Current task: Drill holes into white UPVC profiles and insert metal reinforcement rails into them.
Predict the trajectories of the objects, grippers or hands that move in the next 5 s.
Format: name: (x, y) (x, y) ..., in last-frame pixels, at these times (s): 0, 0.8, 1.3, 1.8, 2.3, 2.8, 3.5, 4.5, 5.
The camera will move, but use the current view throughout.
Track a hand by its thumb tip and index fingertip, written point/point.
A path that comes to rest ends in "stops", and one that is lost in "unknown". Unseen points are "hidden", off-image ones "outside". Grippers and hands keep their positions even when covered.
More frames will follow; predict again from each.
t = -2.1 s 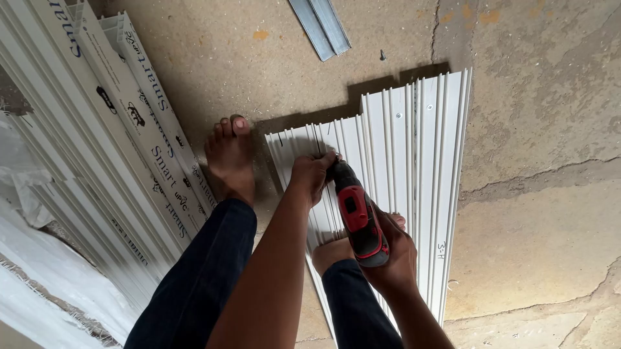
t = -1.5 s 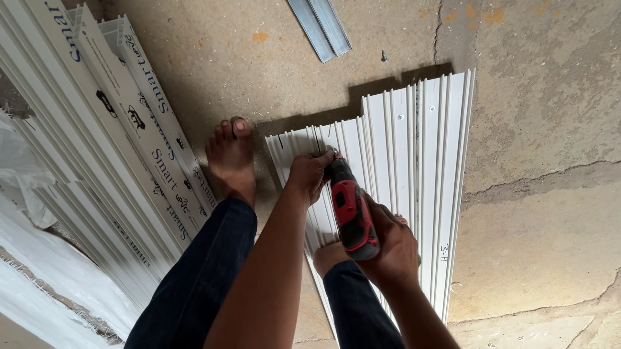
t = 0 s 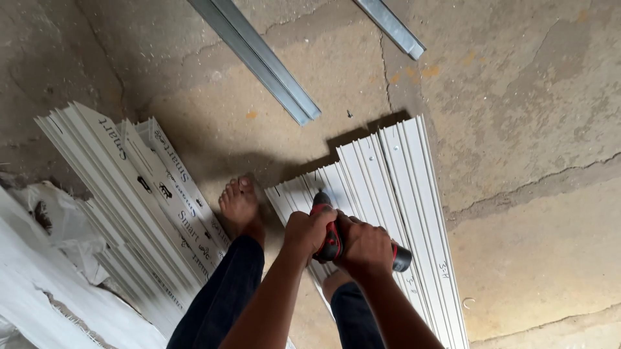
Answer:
red and black cordless drill: (332, 236) hidden hidden outside (349, 344) (343, 333) (322, 335) (289, 255) (289, 260)
small dark screw: (349, 114) (352, 105) (331, 154) (306, 210) (276, 276) (284, 264) hidden (287, 206) (289, 209)
left hand: (332, 212)/(321, 229) (346, 111)/(345, 103) (327, 140)/(326, 136) (263, 274)/(278, 270) (258, 273)/(269, 267) (264, 263)/(273, 257) (273, 251)/(281, 252) (282, 207)/(287, 206) (283, 209)/(289, 208)

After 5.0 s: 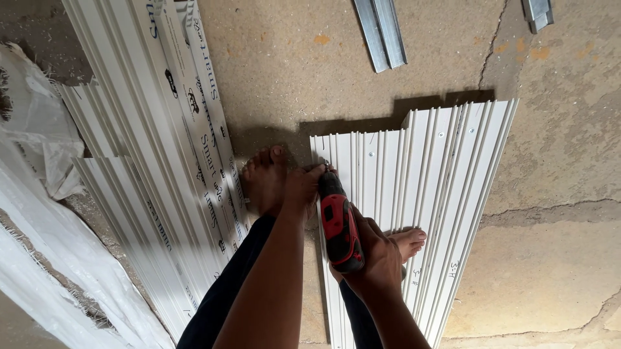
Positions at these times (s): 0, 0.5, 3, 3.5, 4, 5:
red and black cordless drill: (339, 223) (334, 218) hidden outside outside hidden
white UPVC profile marked 3=H: (453, 247) (453, 247) (453, 247) (453, 247) (453, 247) (469, 301)

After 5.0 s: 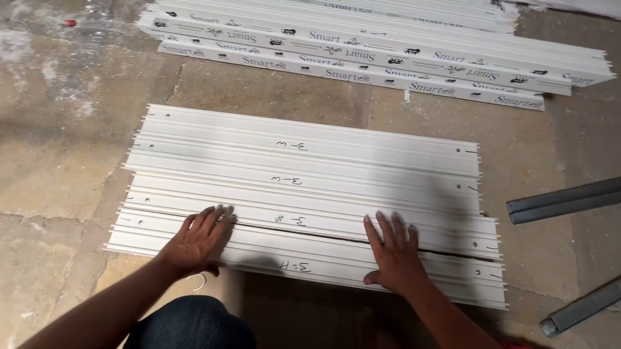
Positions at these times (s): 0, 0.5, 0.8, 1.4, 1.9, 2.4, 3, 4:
white UPVC profile marked 3=H: (301, 260) (312, 255) (315, 257) (307, 274) (303, 278) (310, 280) (315, 262) (308, 249)
white UPVC profile marked 3-H: (306, 215) (306, 215) (306, 215) (313, 217) (312, 220) (309, 245) (313, 235) (308, 223)
white UPVC profile marked 3-W: (303, 176) (303, 176) (303, 176) (303, 176) (303, 176) (303, 176) (303, 176) (315, 188)
left hand: (219, 278)/(229, 215) (215, 279)/(224, 223) (211, 286)/(227, 221) (217, 290)/(224, 241) (217, 282)/(223, 244) (226, 281)/(228, 220) (230, 275)/(230, 228) (288, 201)/(284, 148)
right hand: (363, 281)/(366, 217) (363, 283)/(358, 240) (360, 295)/(363, 246) (331, 247)/(327, 214) (328, 244)/(325, 213) (321, 252)/(324, 245) (355, 260)/(359, 232) (346, 209)/(340, 171)

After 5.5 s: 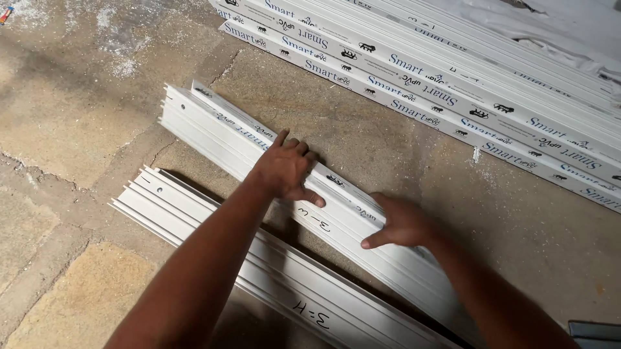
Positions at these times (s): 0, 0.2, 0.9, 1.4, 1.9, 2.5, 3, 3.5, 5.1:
white UPVC profile marked 3=H: (310, 296) (310, 296) (318, 306) (318, 310) (328, 225) (320, 218) (324, 210) (312, 233) hidden
white UPVC profile marked 3-H: (320, 266) (322, 268) (330, 275) (333, 281) hidden hidden hidden hidden hidden
white UPVC profile marked 3-W: (325, 221) (331, 235) (330, 232) (330, 232) (330, 232) (330, 232) (313, 238) hidden hidden
white UPVC profile marked 3-W: (335, 182) (339, 206) (340, 210) hidden hidden hidden hidden (286, 187) hidden
left hand: (323, 208)/(317, 153) (322, 210)/(299, 186) (267, 290)/(295, 247) (226, 305)/(279, 251) (227, 227)/(284, 170) (237, 222)/(282, 160) (261, 205)/(237, 189) (301, 235)/(311, 241) unknown
right hand: (365, 247)/(372, 204) (364, 243)/(358, 218) outside/(395, 302) outside/(393, 310) (410, 310)/(416, 226) (386, 289)/(398, 216) (365, 221)/(374, 210) (331, 241)/(351, 211) unknown

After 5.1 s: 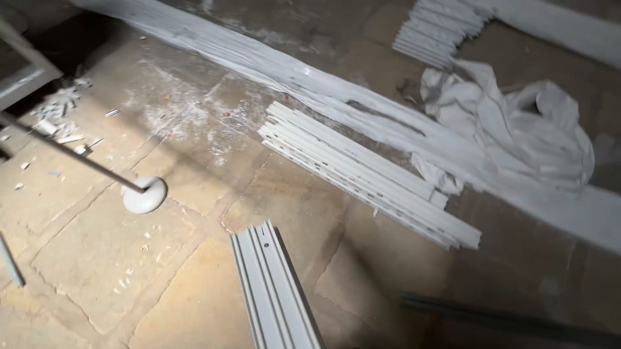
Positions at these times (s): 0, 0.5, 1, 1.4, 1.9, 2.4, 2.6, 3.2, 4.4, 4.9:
white UPVC profile marked 3=H: hidden (214, 310) outside outside outside outside outside outside outside outside

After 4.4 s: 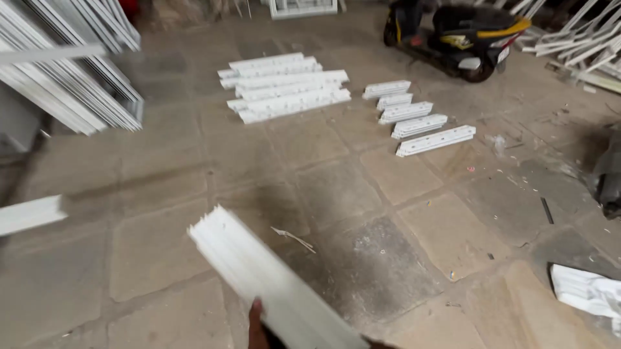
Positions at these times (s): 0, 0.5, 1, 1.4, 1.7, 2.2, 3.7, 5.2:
white UPVC profile marked 3=H: (286, 305) (286, 142) (285, 76) (295, 72) (303, 99) (298, 121) hidden hidden

